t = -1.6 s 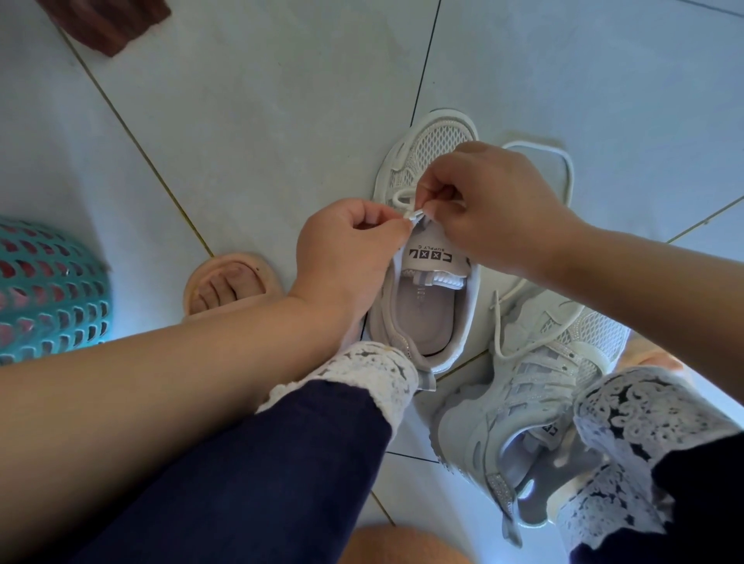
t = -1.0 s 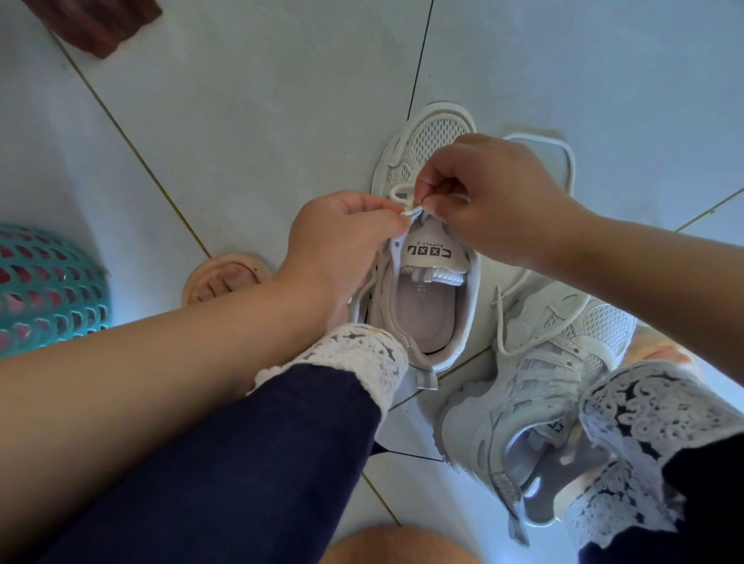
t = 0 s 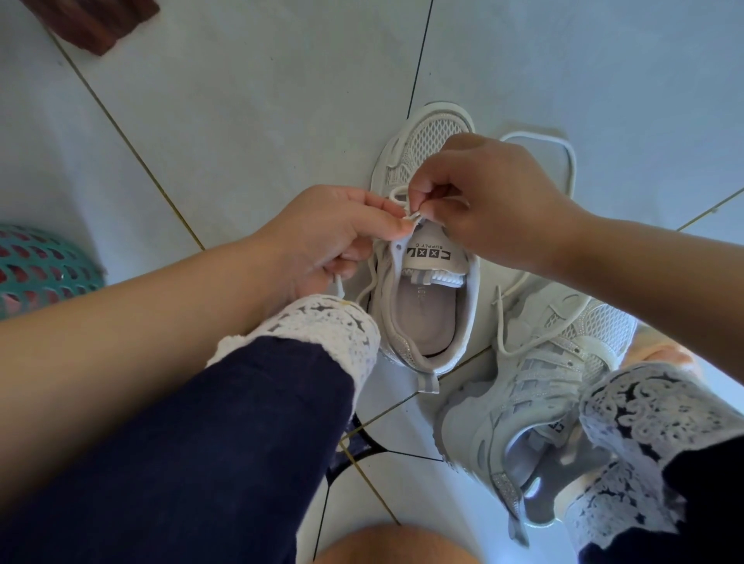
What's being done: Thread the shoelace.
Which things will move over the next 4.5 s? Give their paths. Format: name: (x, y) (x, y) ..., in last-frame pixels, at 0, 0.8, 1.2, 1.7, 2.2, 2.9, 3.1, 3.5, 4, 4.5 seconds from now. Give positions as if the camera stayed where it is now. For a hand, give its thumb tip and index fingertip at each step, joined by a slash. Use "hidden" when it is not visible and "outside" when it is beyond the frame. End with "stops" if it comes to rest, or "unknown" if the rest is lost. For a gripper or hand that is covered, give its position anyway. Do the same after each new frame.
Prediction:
white mesh sneaker: (424, 243) (426, 249) (430, 248) (430, 252) (431, 255) (426, 269) (422, 269) (415, 245) (416, 256) (427, 289)
white shoelace: (412, 214) (414, 216) (416, 213) (406, 204) (407, 210) (411, 237) (409, 232) (410, 212) (388, 201) (380, 243)
left hand: (408, 237)/(403, 224) (423, 242)/(419, 237) (422, 233)/(415, 236) (420, 240)/(412, 241) (420, 243)/(416, 241) (411, 246)/(403, 257) (399, 234)/(394, 248) (394, 208)/(385, 218) (413, 239)/(394, 229) (411, 236)/(395, 236)
right hand: (423, 199)/(405, 199) (431, 210)/(413, 210) (438, 201)/(415, 210) (424, 219)/(409, 220) (426, 229)/(412, 226) (416, 246)/(404, 228) (403, 252)/(397, 221) (391, 221)/(380, 194) (398, 221)/(388, 217) (385, 217)/(383, 214)

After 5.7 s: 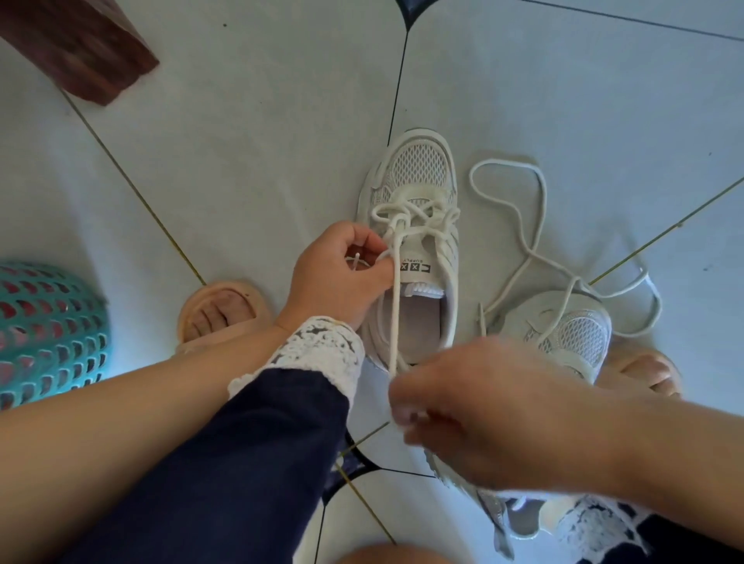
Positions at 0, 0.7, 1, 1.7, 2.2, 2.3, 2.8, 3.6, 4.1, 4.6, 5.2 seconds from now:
white mesh sneaker: (412, 254) (416, 270) (416, 270) (439, 265) (444, 269) (440, 291) (440, 287) stops
white shoelace: (400, 235) (418, 241) (424, 242) (430, 218) (429, 225) (429, 224) (428, 224) (428, 224) (438, 228) (437, 235) (428, 225)
left hand: (396, 251)/(387, 247) (433, 184)/(455, 164) (482, 150)/(516, 131) (467, 279)/(437, 259) (445, 264)/(450, 257) (452, 259)/(448, 259) (451, 256)/(447, 259) (453, 256)/(451, 254) (449, 257)/(442, 248) (447, 258)/(435, 250) (436, 267)/(432, 248)
right hand: (402, 426)/(399, 430) (442, 248)/(444, 214) (452, 185)/(451, 143) (500, 182)/(495, 175) (458, 231)/(449, 229) (458, 229)/(448, 227) (459, 225)/(446, 223) (459, 231)/(442, 233) (456, 243)/(449, 243) (449, 248)/(441, 244) (439, 248)/(437, 248)

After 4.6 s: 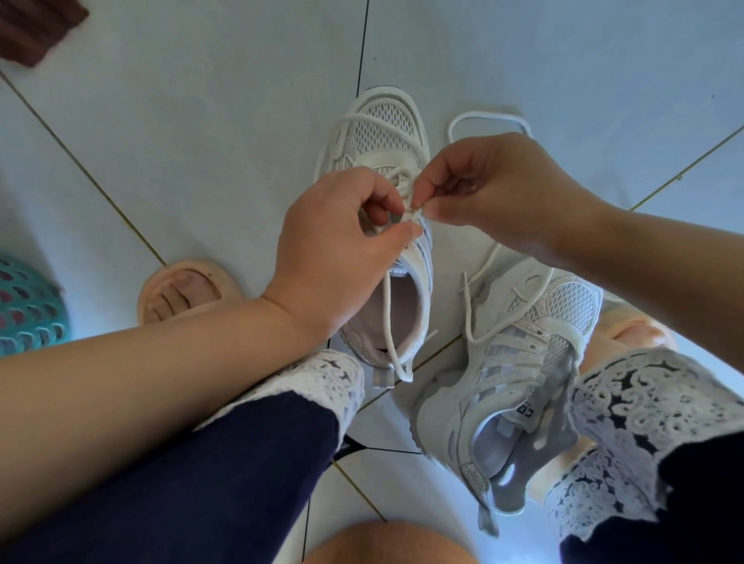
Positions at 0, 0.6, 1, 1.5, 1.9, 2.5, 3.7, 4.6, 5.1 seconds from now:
white mesh sneaker: (414, 251) (408, 250) (405, 218) (398, 196) (398, 196) (399, 189) (403, 189) (406, 191) (394, 196)
white shoelace: (407, 195) (395, 183) (397, 176) (411, 158) (391, 157) (387, 138) (394, 152) (389, 147) (383, 158)
left hand: (419, 221)/(404, 212) (406, 232)/(402, 210) (388, 292)/(411, 248) (333, 134)/(353, 152) (297, 112)/(322, 151) (387, 206)/(377, 195) (336, 104)/(356, 131) (395, 191)/(389, 177) (372, 205)/(374, 194)
right hand: (421, 211)/(411, 205) (408, 209)/(406, 210) (425, 147)/(434, 144) unknown

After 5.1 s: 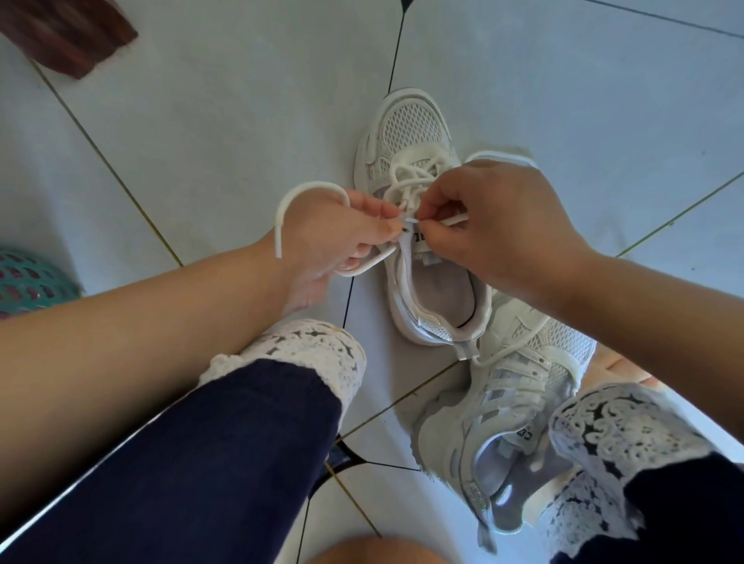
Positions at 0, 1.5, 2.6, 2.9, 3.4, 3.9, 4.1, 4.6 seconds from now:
white mesh sneaker: (416, 227) (407, 219) (421, 167) (415, 230) stops
white shoelace: (409, 192) (405, 175) (361, 241) (412, 207) (408, 204) (407, 210) (405, 210) (416, 207)
left hand: (395, 233)/(399, 224) (390, 213)/(393, 214) (396, 211)/(394, 222) (409, 263)/(422, 218) (422, 252)/(422, 214) (402, 253)/(416, 221) (368, 237)/(393, 199) (403, 173)/(404, 162)
right hand: (422, 218)/(417, 212) (391, 227)/(385, 210) (327, 275)/(336, 284) (318, 450)/(342, 461) (384, 265)/(409, 228) (352, 319)/(376, 348) (364, 350)/(375, 354) (389, 310)/(379, 285)

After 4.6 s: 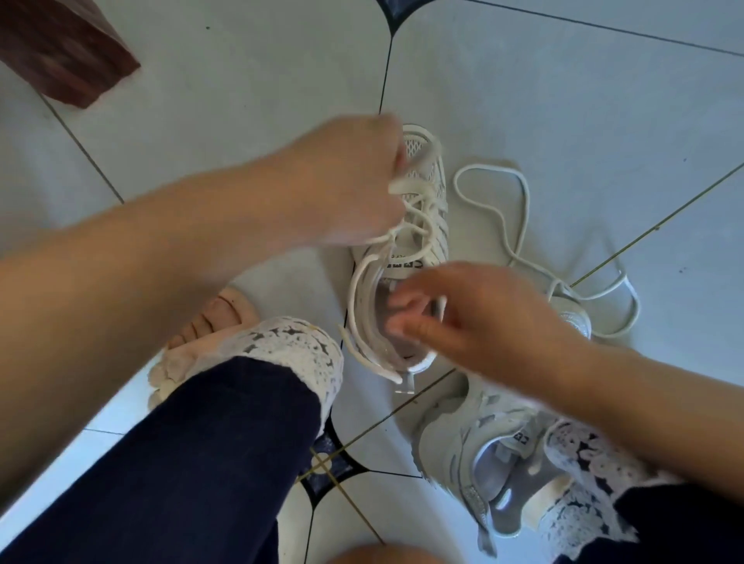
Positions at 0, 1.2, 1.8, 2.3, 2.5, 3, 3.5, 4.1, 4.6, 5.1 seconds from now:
white mesh sneaker: (405, 251) (428, 258) (435, 259) (433, 259) (436, 259) (435, 257) (436, 259) (419, 257) (407, 266) (388, 280)
white shoelace: (407, 223) (410, 214) (411, 213) (412, 213) (410, 210) (408, 212) (408, 209) (444, 255) (418, 243) (409, 248)
left hand: (394, 192)/(394, 182) (425, 258)/(427, 258) (429, 259)/(426, 262) (424, 258)/(424, 263) (432, 258)/(425, 264) (440, 253)/(429, 257) (431, 262)/(428, 248) (443, 276)/(436, 249) (397, 275)/(384, 233) (382, 267)/(371, 273)
right hand: (383, 324)/(374, 299) (433, 267)/(433, 260) (436, 271)/(437, 256) (440, 271)/(441, 260) (438, 269)/(438, 258) (440, 266)/(446, 263) (439, 265)/(443, 261) (634, 178)/(665, 165) (479, 296)/(498, 319) (512, 271)/(506, 276)

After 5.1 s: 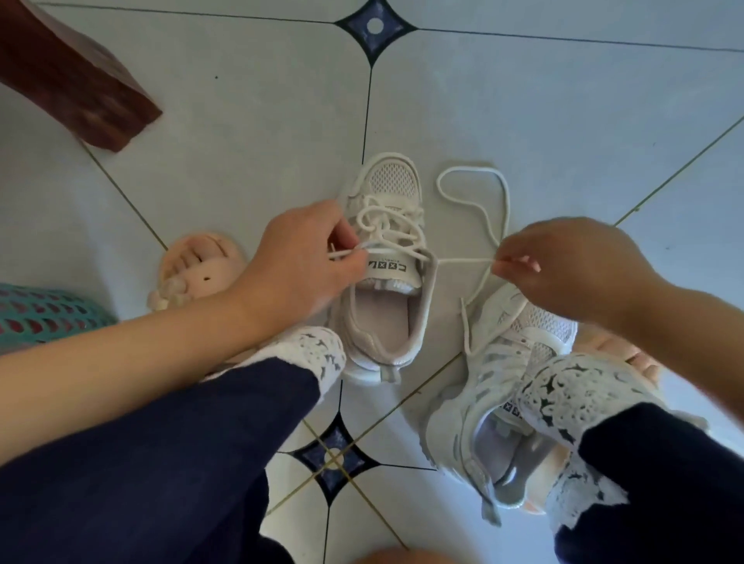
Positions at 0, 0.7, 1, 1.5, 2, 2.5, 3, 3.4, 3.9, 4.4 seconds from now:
white mesh sneaker: (386, 265) (386, 265) (386, 265) (386, 265) (372, 271) (370, 257) (375, 261) (375, 261) (366, 272) (361, 272)
white shoelace: (391, 235) (374, 240) (374, 239) (370, 246) (375, 247) (374, 238) (376, 237) (377, 236) (368, 246) (362, 247)
left hand: (367, 252)/(354, 253) (351, 236)/(362, 216) (347, 255)/(366, 264) (337, 238)/(345, 234) (327, 238)/(339, 238) (329, 232)/(334, 234) (341, 226)/(330, 215) (348, 241)/(349, 238) (340, 251)/(338, 242) (316, 256)/(306, 259)
right hand: (486, 249)/(485, 257) (387, 234)/(394, 228) (383, 238)/(379, 224) (400, 239)/(401, 233) (415, 231)/(410, 233) (411, 219)/(413, 210) (414, 217)/(418, 208) (407, 219)/(410, 222) (407, 238)/(408, 227) (424, 219)/(424, 221)

